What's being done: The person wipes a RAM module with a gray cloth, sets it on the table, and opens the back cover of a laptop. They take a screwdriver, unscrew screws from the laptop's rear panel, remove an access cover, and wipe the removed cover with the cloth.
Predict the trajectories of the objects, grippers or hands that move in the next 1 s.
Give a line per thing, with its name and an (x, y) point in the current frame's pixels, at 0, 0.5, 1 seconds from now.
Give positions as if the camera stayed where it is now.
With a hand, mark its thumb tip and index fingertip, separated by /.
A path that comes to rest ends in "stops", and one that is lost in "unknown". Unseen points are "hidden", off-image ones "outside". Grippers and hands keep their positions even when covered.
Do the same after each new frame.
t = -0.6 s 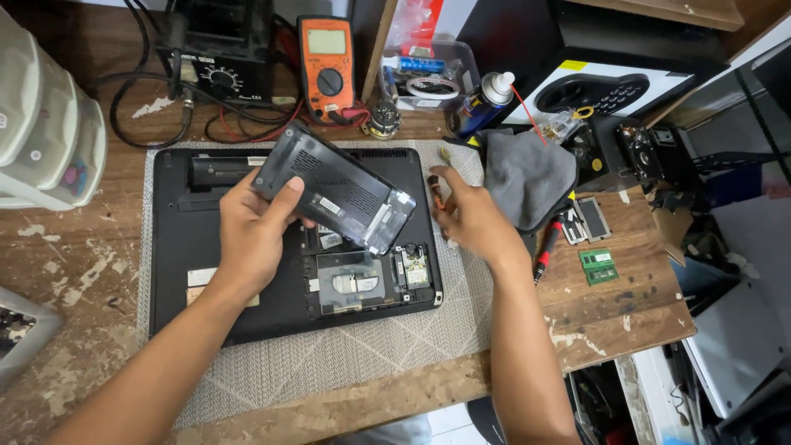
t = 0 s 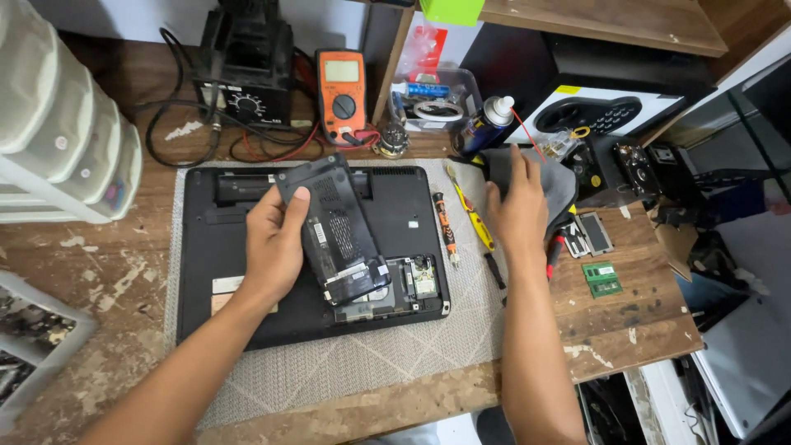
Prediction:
gray cloth: (544, 183) (499, 196) (496, 212)
right hand: (488, 187)/(512, 149) (515, 163)/(527, 159) (548, 183)/(561, 204)

